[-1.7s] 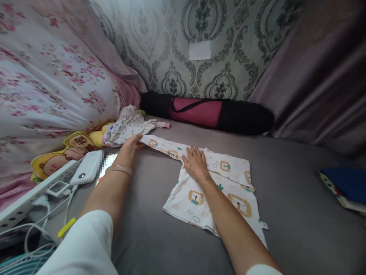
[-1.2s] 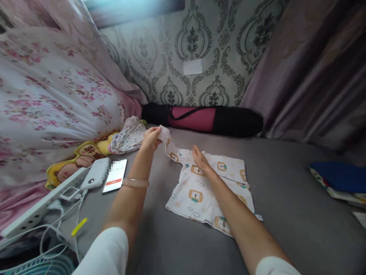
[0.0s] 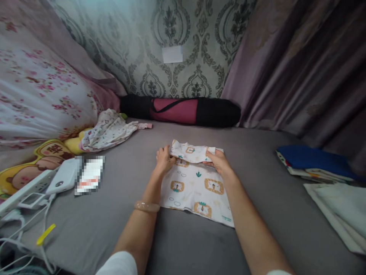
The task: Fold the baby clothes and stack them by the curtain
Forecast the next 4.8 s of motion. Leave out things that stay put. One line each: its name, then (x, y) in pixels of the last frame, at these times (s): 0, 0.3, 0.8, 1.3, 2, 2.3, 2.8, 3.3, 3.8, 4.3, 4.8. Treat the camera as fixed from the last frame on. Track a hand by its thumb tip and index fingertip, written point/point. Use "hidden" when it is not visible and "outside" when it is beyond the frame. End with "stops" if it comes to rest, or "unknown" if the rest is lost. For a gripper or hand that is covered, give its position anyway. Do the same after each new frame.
left hand: (173, 157)/(169, 147) (171, 157)/(173, 147) (174, 159)/(176, 152) (175, 143)/(173, 147) (174, 145)/(172, 147) (173, 145)/(171, 146) (185, 151)/(183, 144) (186, 152)/(182, 145) (188, 151)/(183, 144) (190, 151)/(186, 143) (186, 152)/(183, 144)
right hand: (205, 152)/(205, 151) (211, 152)/(211, 151) (215, 157)/(216, 156) (218, 154)/(219, 152) (220, 157)/(221, 153) (221, 158)/(222, 155) (187, 155)/(187, 147) (197, 160)/(203, 151) (206, 153)/(209, 146) (200, 153)/(202, 144) (190, 153)/(190, 145)

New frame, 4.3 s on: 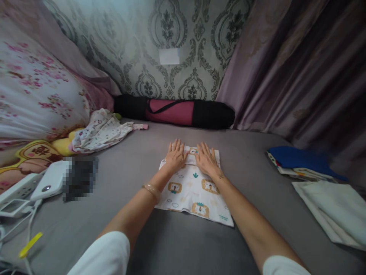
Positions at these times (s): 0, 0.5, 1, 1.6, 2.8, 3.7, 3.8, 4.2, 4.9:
left hand: (187, 152)/(183, 144) (183, 153)/(179, 146) (151, 177)/(149, 168) (94, 183)/(86, 180) (183, 155)/(181, 150) (190, 157)/(189, 148) (188, 160)/(187, 151) (184, 166)/(182, 154) (152, 208)/(155, 187)
right hand: (197, 154)/(198, 146) (187, 154)/(187, 146) (176, 153)/(177, 145) (173, 154)/(173, 146) (203, 153)/(207, 147) (198, 158)/(197, 149) (198, 163)/(196, 153) (204, 167)/(201, 156) (231, 229)/(225, 213)

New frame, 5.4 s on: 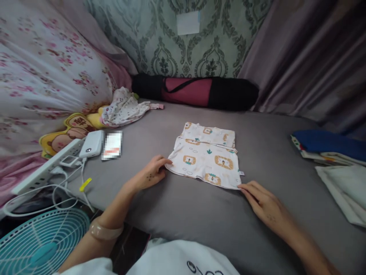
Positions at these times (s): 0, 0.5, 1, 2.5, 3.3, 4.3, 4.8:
white lion-print baby shirt: (206, 155) (206, 153) (207, 154) (210, 143) stops
left hand: (164, 170)/(173, 164) (169, 165)/(173, 164) (165, 166)/(176, 164) (184, 130)/(186, 127) (184, 127)/(182, 131) (179, 145)/(175, 149) (185, 138)/(184, 137)
right hand: (243, 192)/(236, 188) (244, 187)/(239, 178) (254, 191)/(240, 185) (242, 138)/(238, 134) (239, 136)/(238, 140) (236, 157)/(237, 160) (237, 147)/(235, 147)

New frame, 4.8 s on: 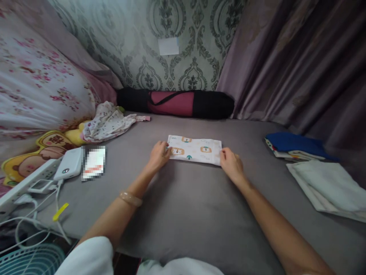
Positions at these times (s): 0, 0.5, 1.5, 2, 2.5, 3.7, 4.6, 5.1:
left hand: (172, 148)/(171, 147) (191, 145)/(188, 139) (178, 147)/(177, 140) (168, 146)/(169, 142) (166, 150)/(168, 146) (166, 150)/(167, 146) (166, 150)/(168, 146) (162, 147)/(164, 144)
right hand: (220, 152)/(219, 153) (193, 147)/(192, 140) (214, 149)/(217, 142) (213, 146)/(215, 138) (203, 146)/(207, 140) (182, 147)/(184, 140) (171, 147)/(172, 140) (165, 147)/(167, 141)

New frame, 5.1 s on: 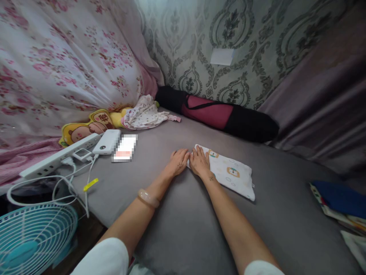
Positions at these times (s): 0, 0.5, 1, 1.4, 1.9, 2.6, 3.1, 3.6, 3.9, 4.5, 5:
white lion-print baby shirt: (223, 170) (223, 170) (222, 170) (222, 170) (222, 169) (238, 179) (225, 174) (216, 170) (215, 170) (217, 171) (213, 169)
left hand: (188, 154)/(190, 151) (188, 156)/(189, 154) (215, 162)/(218, 157) (225, 166)/(222, 160) (224, 166)/(223, 161) (236, 177)/(236, 171) (232, 179)/(236, 172) (203, 157)/(204, 162) (208, 164)/(202, 152) (201, 164)/(205, 161) (197, 158)/(201, 155)
right hand: (191, 155)/(193, 149) (240, 156)/(240, 152) (250, 176)/(250, 180) (245, 172)/(244, 176) (242, 174)/(241, 173) (263, 183)/(260, 177) (238, 166)/(238, 164) (211, 164)/(209, 159) (229, 161)/(224, 157) (216, 165)/(218, 157) (210, 164)/(215, 157)

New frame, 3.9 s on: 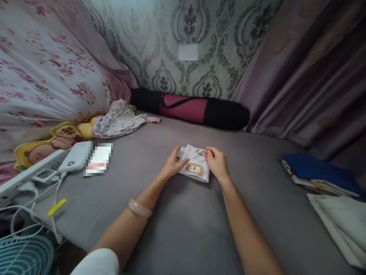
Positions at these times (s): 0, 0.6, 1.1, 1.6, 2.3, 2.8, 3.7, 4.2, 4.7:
white lion-print baby shirt: (194, 163) (197, 163) (194, 162) (194, 163) (195, 164) (197, 164) (192, 152) (191, 152) (198, 159)
left hand: (187, 158)/(181, 148) (182, 160)/(186, 156) (177, 154)/(181, 151) (171, 155)/(175, 149) (185, 157)/(176, 159) (188, 160)/(184, 162) (195, 148)/(193, 148) (193, 154)/(192, 152) (213, 171)/(214, 173)
right hand: (207, 151)/(202, 149) (196, 157)/(198, 150) (190, 158)/(195, 150) (177, 158)/(184, 149) (214, 150)/(208, 146) (218, 154)/(213, 151) (208, 149)/(201, 149) (209, 150)/(199, 150) (207, 155)/(207, 153)

